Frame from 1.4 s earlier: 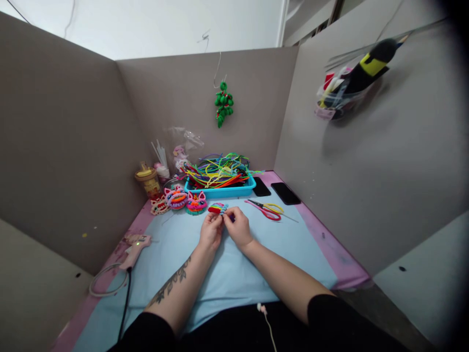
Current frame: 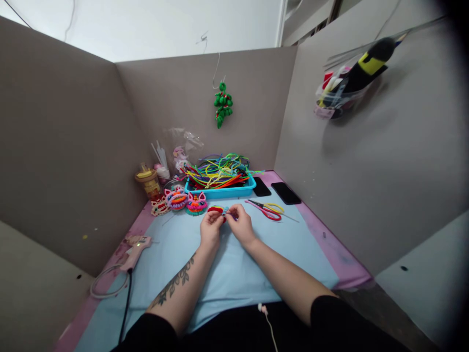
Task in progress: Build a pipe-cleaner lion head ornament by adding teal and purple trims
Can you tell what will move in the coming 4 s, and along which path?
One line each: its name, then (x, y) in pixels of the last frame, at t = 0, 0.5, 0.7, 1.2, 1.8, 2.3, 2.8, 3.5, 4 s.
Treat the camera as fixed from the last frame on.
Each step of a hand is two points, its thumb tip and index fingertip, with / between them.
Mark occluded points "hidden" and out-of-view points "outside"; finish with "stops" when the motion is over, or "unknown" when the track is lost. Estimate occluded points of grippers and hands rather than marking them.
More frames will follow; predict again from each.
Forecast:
purple pipe-cleaner trim: (234, 215) (233, 219) (233, 220) (230, 216) (235, 227) (236, 229) (234, 216) (234, 217) (229, 217)

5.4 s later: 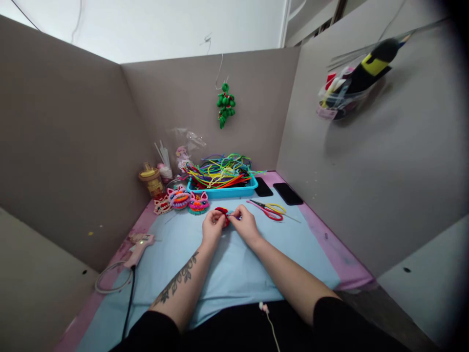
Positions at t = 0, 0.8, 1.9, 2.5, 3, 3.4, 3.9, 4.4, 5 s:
red and teal pipe-cleaner lion head: (223, 214) (222, 215) (223, 216) (223, 217) (223, 217) (223, 216) (222, 215) (223, 212) (219, 205)
purple pipe-cleaner trim: (235, 217) (235, 217) (237, 225) (234, 218) (235, 218) (234, 216) (234, 216) (228, 219) (223, 217)
left hand: (226, 216)/(222, 215) (227, 216)/(221, 216) (229, 220)/(227, 216) (228, 218)/(226, 217) (229, 218)/(226, 219) (229, 218)/(225, 218) (227, 217)/(225, 214) (221, 212)/(223, 213) (210, 208)/(213, 207)
right hand: (232, 216)/(235, 217) (231, 219)/(234, 219) (231, 215)/(239, 215) (231, 217)/(237, 216) (232, 218)/(236, 217) (230, 219)/(236, 216) (232, 216)/(233, 215) (227, 221)/(224, 219) (226, 220)/(224, 218)

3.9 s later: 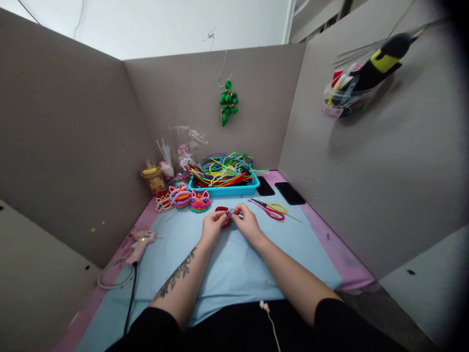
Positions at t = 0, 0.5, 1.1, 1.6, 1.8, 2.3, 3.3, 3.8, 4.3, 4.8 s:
red and teal pipe-cleaner lion head: (224, 213) (224, 211) (220, 203) (227, 207) (229, 206) (227, 206) (231, 210) (235, 211) stops
purple pipe-cleaner trim: (236, 215) (229, 218) (225, 215) (235, 224) (237, 217) (239, 222) (223, 225) (228, 226) (231, 228) (225, 231)
left hand: (229, 215)/(226, 213) (223, 211)/(225, 212) (212, 207)/(215, 205) (221, 210)/(223, 205) (225, 212)/(227, 207) (229, 215)/(226, 207) (227, 215)/(227, 210) (229, 216)/(226, 210) (228, 216)/(228, 211) (229, 219)/(228, 214)
right hand: (233, 215)/(235, 214) (229, 220)/(225, 218) (228, 218)/(226, 217) (231, 215)/(228, 212) (232, 214)/(230, 213) (232, 215)/(230, 202) (237, 212)/(238, 195) (232, 215)/(233, 200) stops

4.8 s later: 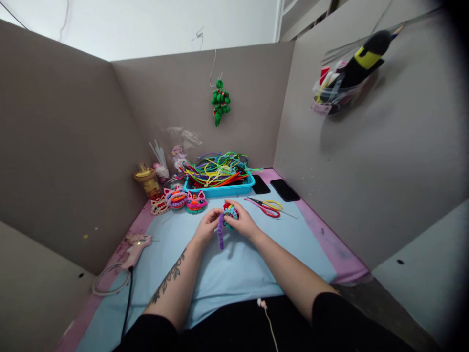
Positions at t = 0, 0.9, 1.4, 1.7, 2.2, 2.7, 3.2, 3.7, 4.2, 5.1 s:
red and teal pipe-cleaner lion head: (230, 212) (229, 217) (220, 209) (206, 203) (207, 204) (211, 205) (203, 202) (206, 203) (211, 204) (216, 207)
purple pipe-cleaner trim: (221, 231) (225, 234) (219, 230) (213, 215) (212, 214) (191, 214) (212, 212) (209, 217) (214, 212) (217, 218)
left hand: (224, 218)/(223, 214) (220, 211)/(224, 217) (212, 209)/(215, 208) (199, 206)/(200, 204) (198, 207)/(200, 204) (201, 208)/(202, 204) (197, 205)/(197, 207) (199, 205)/(202, 204) (201, 207)/(203, 201) (208, 208)/(211, 201)
right hand: (225, 217)/(225, 201) (225, 222)/(223, 205) (228, 216)/(227, 200) (223, 217)/(221, 206) (226, 215)/(222, 215) (228, 212)/(229, 210) (225, 214)/(224, 209) (221, 224)/(218, 222) (228, 213)/(229, 209) (230, 210)/(235, 206)

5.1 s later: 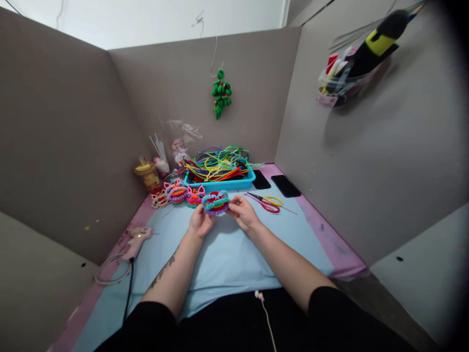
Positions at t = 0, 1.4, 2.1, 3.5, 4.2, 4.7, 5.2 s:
red and teal pipe-cleaner lion head: (215, 201) (220, 201) (221, 201) (220, 201) (224, 201) (226, 217) (226, 214)
purple pipe-cleaner trim: (216, 212) (220, 212) (220, 211) (219, 211) (223, 213) (225, 211) (227, 208)
left hand: (207, 203)/(210, 196) (212, 206)/(210, 203) (210, 204)/(208, 200) (209, 203)/(208, 200) (219, 207)/(216, 200) (226, 220)/(224, 199) (225, 215)/(224, 209)
right hand: (229, 205)/(235, 201) (230, 208)/(235, 201) (230, 206)/(236, 202) (230, 207)/(235, 202) (230, 204)/(240, 198) (232, 220)/(233, 212) (229, 211)/(228, 208)

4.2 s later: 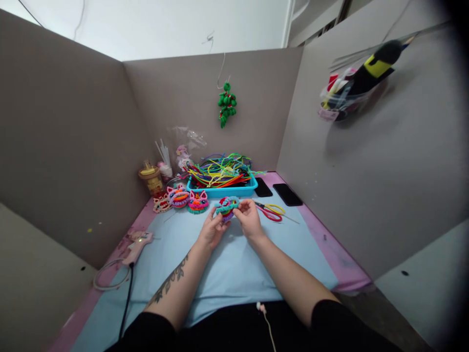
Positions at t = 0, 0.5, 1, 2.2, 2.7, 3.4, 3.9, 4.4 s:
red and teal pipe-cleaner lion head: (227, 207) (230, 224) (229, 221) stops
left hand: (223, 213)/(219, 206) (229, 227)/(227, 206) (228, 221)/(227, 216) (225, 220)/(226, 217) (226, 220)/(228, 221) (221, 218)/(226, 217) (220, 226)/(225, 223) (223, 227)/(227, 223)
right hand: (234, 210)/(243, 205) (235, 228)/(237, 219) (232, 218)/(231, 215) (231, 219)/(231, 218) (229, 221)/(227, 220) (230, 218)/(228, 217) (228, 220)/(226, 220) (229, 222)/(226, 222)

